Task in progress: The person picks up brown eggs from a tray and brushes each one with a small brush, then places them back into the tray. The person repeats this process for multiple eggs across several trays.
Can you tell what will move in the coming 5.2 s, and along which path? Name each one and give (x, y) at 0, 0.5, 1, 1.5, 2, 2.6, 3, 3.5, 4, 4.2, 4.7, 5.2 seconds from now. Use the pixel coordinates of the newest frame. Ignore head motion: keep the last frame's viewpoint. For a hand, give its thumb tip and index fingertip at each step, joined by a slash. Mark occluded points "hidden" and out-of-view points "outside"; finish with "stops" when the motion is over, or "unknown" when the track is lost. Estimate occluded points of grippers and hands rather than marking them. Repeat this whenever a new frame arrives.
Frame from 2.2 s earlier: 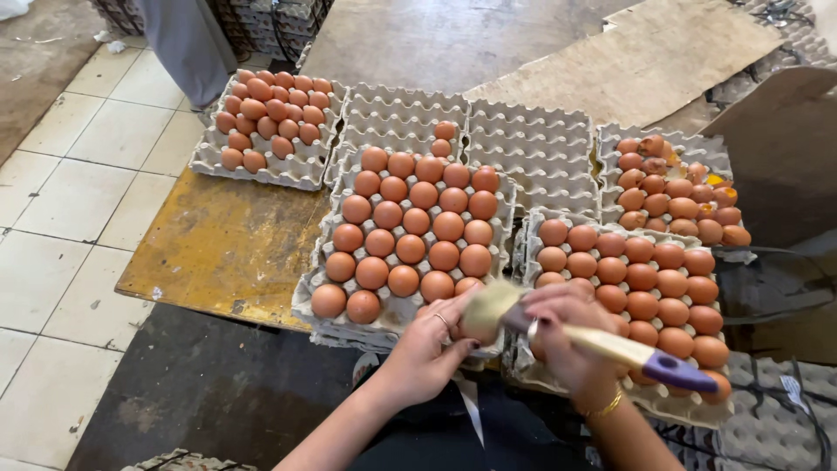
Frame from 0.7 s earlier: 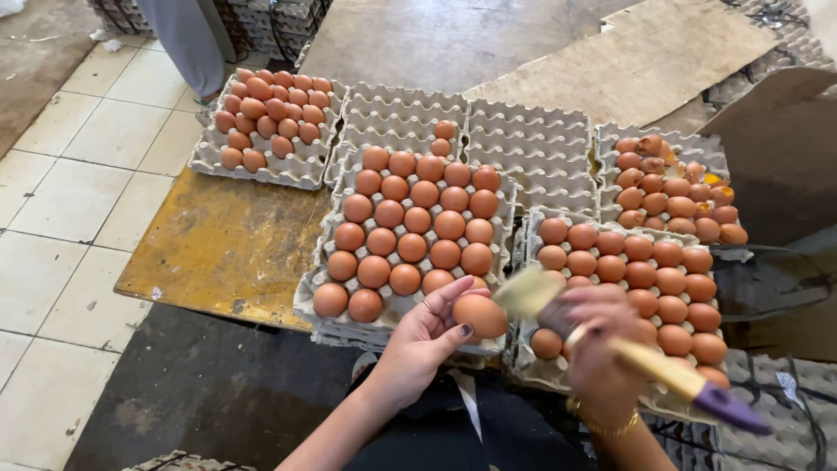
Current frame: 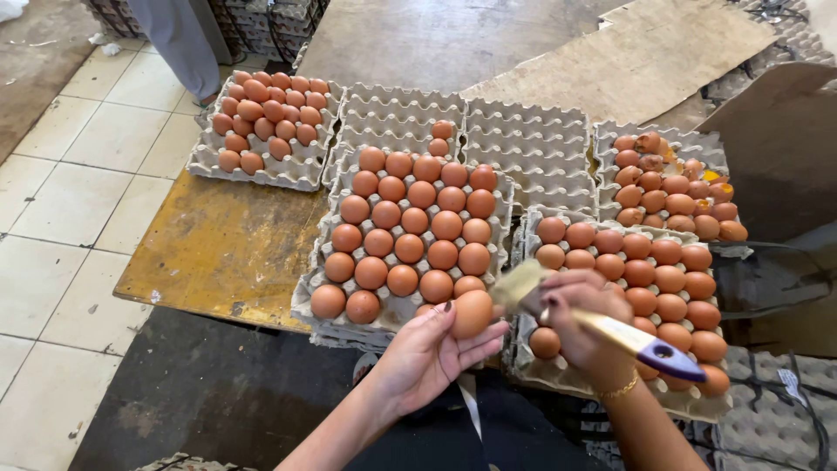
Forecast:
small brush with cream and purple handle: (596, 323) (588, 324) (589, 331) (584, 337) (641, 316) (642, 328) (661, 302) (586, 326) (584, 296) (587, 325) (558, 374) (564, 375)
brown egg: (471, 314) (462, 309) (464, 316) (462, 304) (421, 311) (396, 311) stops
brown egg: (362, 306) (362, 306) (362, 306) (362, 306) (362, 306) (363, 309) (385, 307) (458, 317) (460, 310) (457, 305) (463, 306) (463, 316)
left hand: (454, 306)/(474, 305) (448, 302)/(465, 283) (451, 294)/(488, 299) (451, 291)/(477, 292) (430, 313)/(420, 295) (372, 335)/(371, 297) (382, 327)/(379, 278) (460, 336)/(461, 294) (453, 328)/(460, 285) (458, 325)/(447, 267) (447, 303)/(473, 296) (445, 305)/(468, 292)
right hand: (552, 295)/(544, 305) (543, 295)/(538, 302) (547, 297)/(540, 300) (531, 316)/(535, 311) (615, 287)/(585, 298) (612, 299)/(584, 313) (635, 269)/(599, 278) (541, 308)/(527, 319) (555, 276)/(535, 294) (543, 312)/(531, 310) (513, 355)/(507, 348) (520, 357)/(514, 346)

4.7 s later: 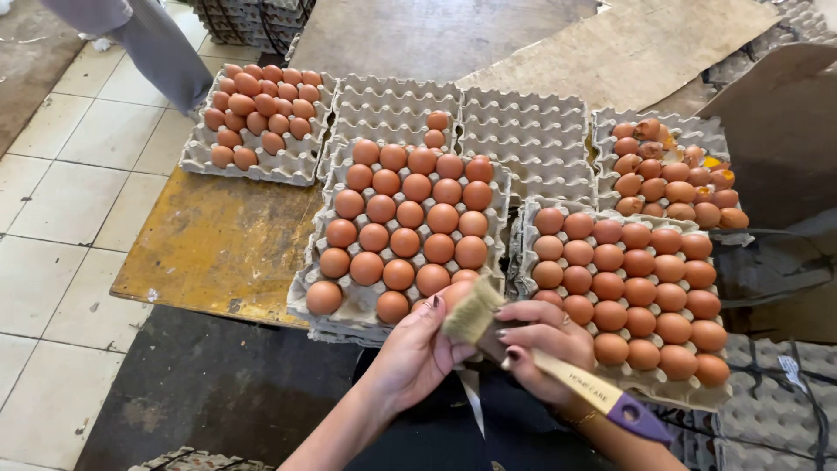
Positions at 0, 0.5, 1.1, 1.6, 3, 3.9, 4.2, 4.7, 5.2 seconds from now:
small brush with cream and purple handle: (556, 369) (561, 369) (606, 313) (634, 349) (620, 357) (601, 328) (530, 266) (481, 284) (494, 295)
brown egg: (459, 301) (460, 311) (476, 326) (474, 313) (358, 301) stops
brown egg: (324, 297) (324, 297) (324, 297) (324, 297) hidden (321, 289) (378, 284) (372, 266) (383, 268)
left hand: (444, 298)/(470, 291) (441, 300)/(465, 286) (454, 308)/(487, 291) (468, 315)/(470, 289) (345, 300)/(340, 274) (314, 303)/(309, 273) (362, 300)/(376, 261) (361, 284)/(376, 240) (361, 273)/(401, 263)
right hand: (509, 350)/(504, 343) (517, 352)/(511, 341) (578, 286)/(553, 301) (598, 322)/(579, 315) (589, 326)/(572, 334) (563, 300)/(548, 311) (490, 249)/(471, 241) (438, 268)/(427, 274) (452, 268)/(442, 279)

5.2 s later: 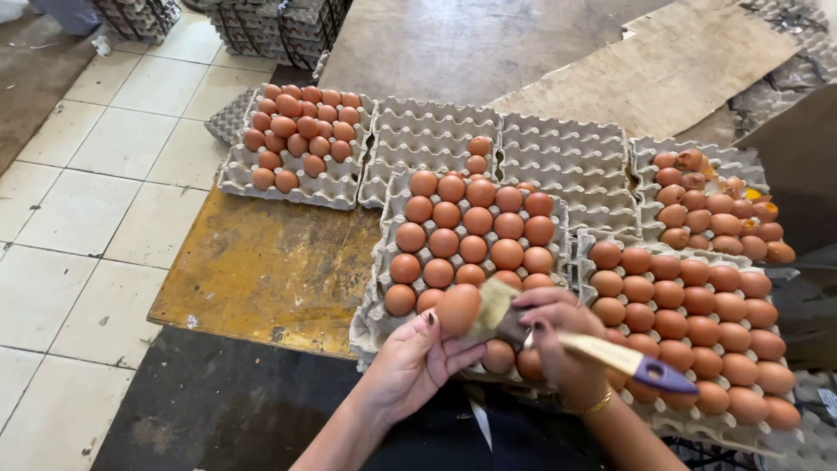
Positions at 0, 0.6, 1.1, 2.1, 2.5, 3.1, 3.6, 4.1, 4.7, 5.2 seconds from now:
small brush with cream and purple handle: (585, 345) (651, 323) (597, 347) (556, 301) (677, 369) (647, 382) (648, 396) (622, 397) (810, 286) (715, 265)
brown egg: (458, 310) (465, 318) (455, 321) (443, 345) (381, 327) hidden hidden (403, 338) (403, 338) hidden
brown egg: (400, 300) (400, 300) (400, 300) (400, 300) (400, 300) (419, 306) (435, 312) (397, 309) (400, 295) (400, 295)
left hand: (435, 315)/(471, 303) (449, 323)/(465, 288) (426, 304)/(470, 299) (414, 343)/(442, 331) (387, 334)/(383, 312) (450, 325)/(422, 294) (421, 317)/(434, 285) (400, 314)/(407, 293) (411, 311)/(397, 295) (434, 312)/(429, 303)
right hand: (537, 314)/(524, 324) (598, 293)/(587, 299) (547, 316)/(525, 331) (514, 284)/(504, 306) (652, 335)/(617, 347) (611, 347)/(591, 355) (610, 365)/(591, 358) (606, 379)/(581, 359) (791, 273)/(790, 279) (709, 260)/(712, 286)

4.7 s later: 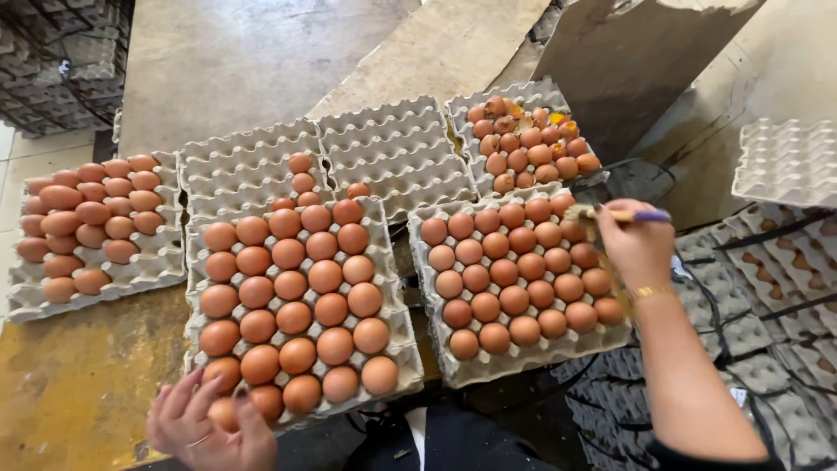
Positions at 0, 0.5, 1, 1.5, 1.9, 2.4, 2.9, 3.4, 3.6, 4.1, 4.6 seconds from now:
small brush with cream and purple handle: (620, 216) (547, 219) (476, 238) (502, 235) (608, 223) (546, 267) (484, 292) (540, 263) (487, 281) (501, 286) (632, 290)
left hand: (240, 387)/(217, 378) (281, 371)/(271, 365) (286, 375)/(278, 369) (290, 372)/(282, 367) (289, 377)/(283, 368) (285, 375)/(277, 369) (291, 374)/(284, 367) (294, 374)/(286, 367) (292, 374)/(285, 367) (289, 373)/(281, 367) (281, 381)/(274, 370)
right hand: (603, 208)/(606, 213) (541, 217)/(551, 239) (462, 237)/(463, 244) (482, 232)/(487, 248) (599, 219)/(606, 223) (541, 262)/(531, 258) (468, 287)/(469, 289) (527, 256)/(542, 275) (473, 275)/(470, 275) (490, 278)/(506, 289) (619, 281)/(617, 282)

